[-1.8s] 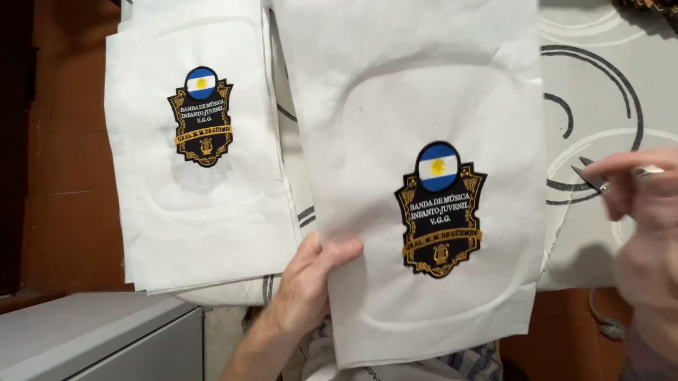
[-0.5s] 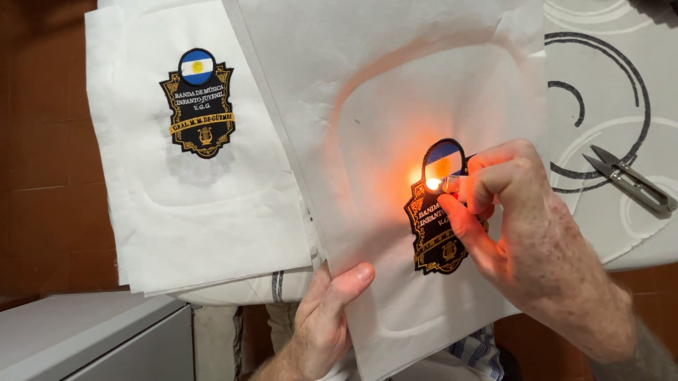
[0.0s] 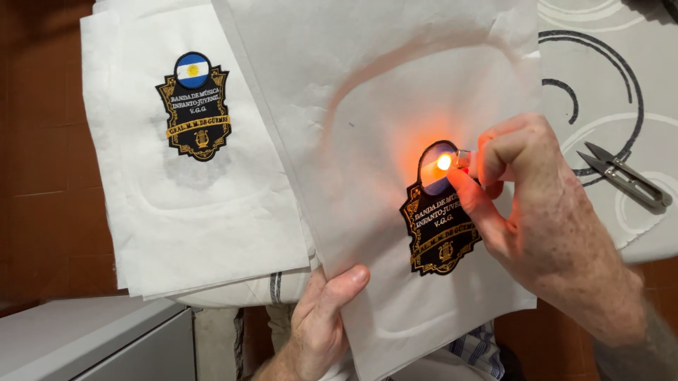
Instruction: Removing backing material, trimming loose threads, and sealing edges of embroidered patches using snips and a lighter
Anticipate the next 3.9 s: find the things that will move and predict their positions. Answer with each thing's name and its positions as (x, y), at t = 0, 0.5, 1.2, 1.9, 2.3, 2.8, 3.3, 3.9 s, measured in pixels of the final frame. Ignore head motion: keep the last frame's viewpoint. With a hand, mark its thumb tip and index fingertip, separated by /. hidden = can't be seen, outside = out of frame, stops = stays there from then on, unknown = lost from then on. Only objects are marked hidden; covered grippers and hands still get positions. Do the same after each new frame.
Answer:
white lighter: (474, 163) (471, 169) (456, 205) (456, 239) (453, 261) (505, 209) (458, 209) (523, 221)
left hand: (356, 273)/(370, 237) (356, 274)/(368, 243) (350, 272)/(364, 240) (346, 266)/(361, 230) (344, 265)/(361, 226) (344, 267)/(357, 236) (349, 272)/(359, 238) (344, 268)/(355, 229)
right hand: (466, 180)/(487, 178) (461, 190)/(482, 180) (446, 222)/(470, 225) (435, 257)/(463, 236) (441, 271)/(456, 265) (474, 218)/(510, 228) (440, 223)/(471, 220) (492, 229)/(503, 200)

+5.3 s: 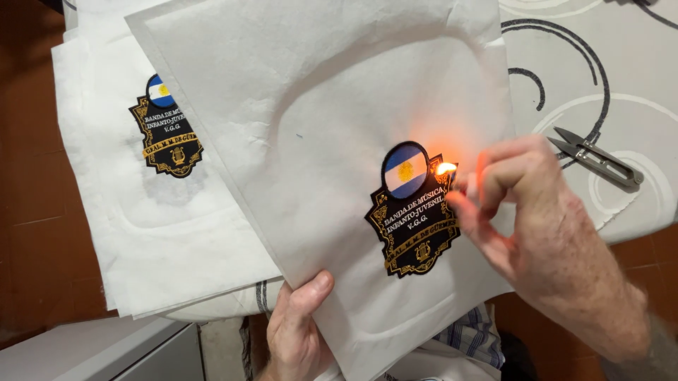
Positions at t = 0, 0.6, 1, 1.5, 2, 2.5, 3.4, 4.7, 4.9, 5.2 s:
white backing sheet with embroidered patch: (358, 148) (357, 146) (360, 148) (357, 147) (358, 144) (352, 145) (350, 145) (327, 142) (327, 141) (319, 142)
white lighter: (474, 185) (449, 239) (416, 238) (436, 234) (422, 256) (437, 266) (443, 264) (475, 283) (496, 277) (470, 269)
left hand: (326, 270)/(330, 226) (319, 276)/(332, 244) (323, 278)/(337, 237) (322, 279)/(330, 234) (322, 278)/(326, 239) (318, 278)/(326, 234) (317, 276)/(320, 232) (293, 265)/(302, 229) (295, 266)/(305, 228) (297, 275)/(304, 229)
right hand: (469, 196)/(509, 194) (436, 249)/(464, 265) (406, 257)/(427, 252) (427, 250)/(447, 249) (413, 276)/(437, 274) (425, 284)/(454, 287) (433, 282)/(458, 277) (450, 295)/(463, 298) (461, 289)/(494, 290) (447, 282)/(473, 285)

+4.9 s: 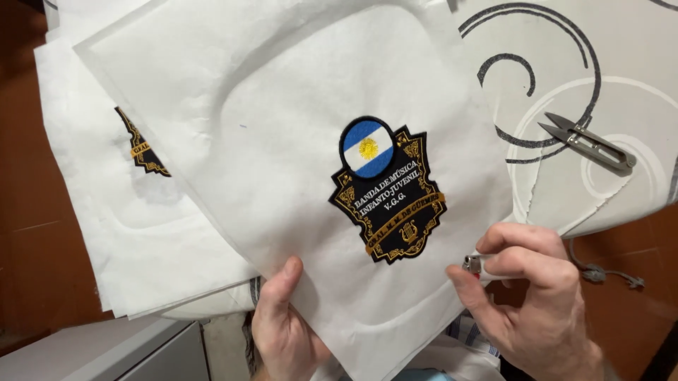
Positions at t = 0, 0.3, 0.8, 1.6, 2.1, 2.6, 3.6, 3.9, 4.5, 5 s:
white backing sheet with embroidered patch: (318, 133) (309, 135) (309, 138) (310, 141) (308, 142) (306, 142) (355, 143) (365, 170) (457, 192) (477, 177)
white lighter: (489, 268) (463, 260) (442, 262) (492, 212) (471, 197) (468, 204) outside (669, 97) outside outside
metal thread snips: (589, 144) (589, 144) (589, 144) (589, 144) (589, 144) (589, 144) (589, 144) (589, 144) (645, 173) (654, 188)
left hand: (287, 261)/(297, 222) (288, 269)/(296, 223) (288, 274)/(293, 227) (291, 259)/(298, 210) (296, 270)/(296, 225) (300, 282)/(294, 239) (298, 240)/(306, 213) (260, 215)/(268, 196) (508, 277)/(479, 212) (460, 156)/(444, 145)
right hand: (454, 281)/(488, 281) (441, 273)/(466, 276) (427, 277)/(455, 274) (446, 243)/(473, 232) (451, 223)/(474, 210) (453, 226)/(474, 211) (647, 110)/outside (648, 96)/outside (616, 183)/(629, 139) (647, 189)/(644, 157)

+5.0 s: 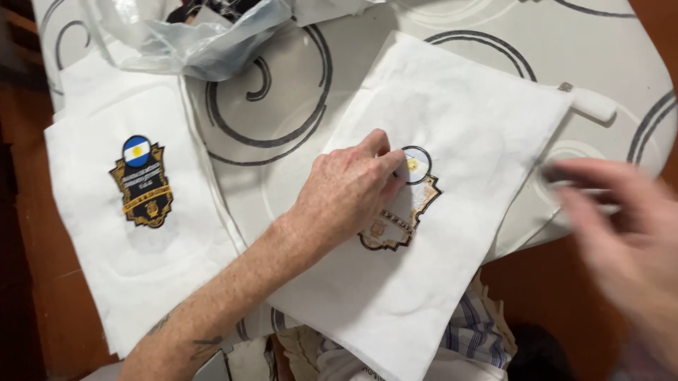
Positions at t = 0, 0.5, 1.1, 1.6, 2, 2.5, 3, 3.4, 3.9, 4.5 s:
metal thread snips: (583, 188) (492, 167) (492, 166) (490, 168) (486, 168) (483, 168) stops
left hand: (401, 178)/(386, 170) (411, 171)/(399, 176) (404, 188)/(418, 164) (401, 168)/(401, 162) (417, 175)/(401, 163) (393, 177)/(390, 163) (412, 142)/(411, 141) (429, 179)/(399, 167) (403, 156)/(393, 152) (405, 186)/(400, 173)
right hand: (570, 192)/(564, 162) (483, 159)/(468, 141) (485, 161)/(472, 140) (484, 161)/(471, 141) (481, 162)/(468, 143) (479, 163)/(467, 142) stops

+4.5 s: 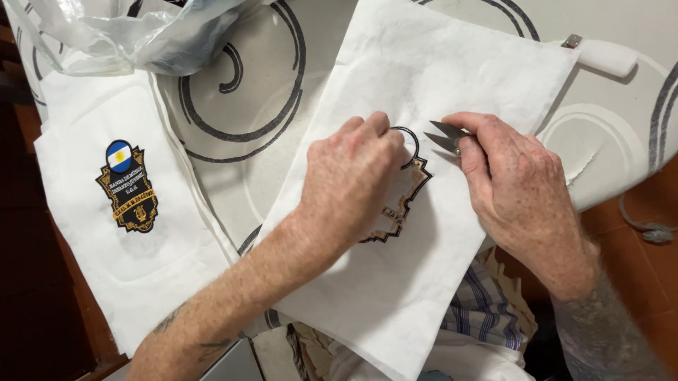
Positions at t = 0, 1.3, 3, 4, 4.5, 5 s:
metal thread snips: (469, 146) (463, 166) (485, 183) (449, 192) stops
left hand: (391, 170)/(384, 156) (398, 152)/(379, 153) unknown
right hand: (464, 145)/(450, 120) (439, 168)/(436, 135) (456, 189)/(457, 163) (422, 202)/(417, 167) stops

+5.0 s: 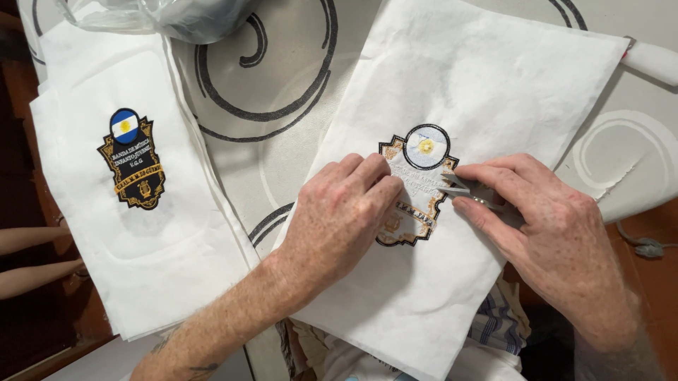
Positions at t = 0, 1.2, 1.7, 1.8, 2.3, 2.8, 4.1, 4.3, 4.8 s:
metal thread snips: (485, 197) (457, 199) (500, 213) (499, 212) (466, 227) (441, 219) (406, 208) (408, 205) (402, 203)
left hand: (390, 190)/(386, 189) (368, 173)/(363, 167) outside outside (301, 144)/(317, 125) (358, 203)/(345, 203) (356, 190)/(345, 195) (353, 190)/(345, 194) (354, 197)/(350, 196)
right hand: (459, 204)/(458, 170) (423, 212)/(423, 170) (468, 208)/(471, 178) (470, 210)/(474, 181) (441, 239)/(435, 201) (420, 235)/(416, 197) (385, 213)/(378, 188) (383, 214)/(377, 185) (381, 207)/(372, 186)

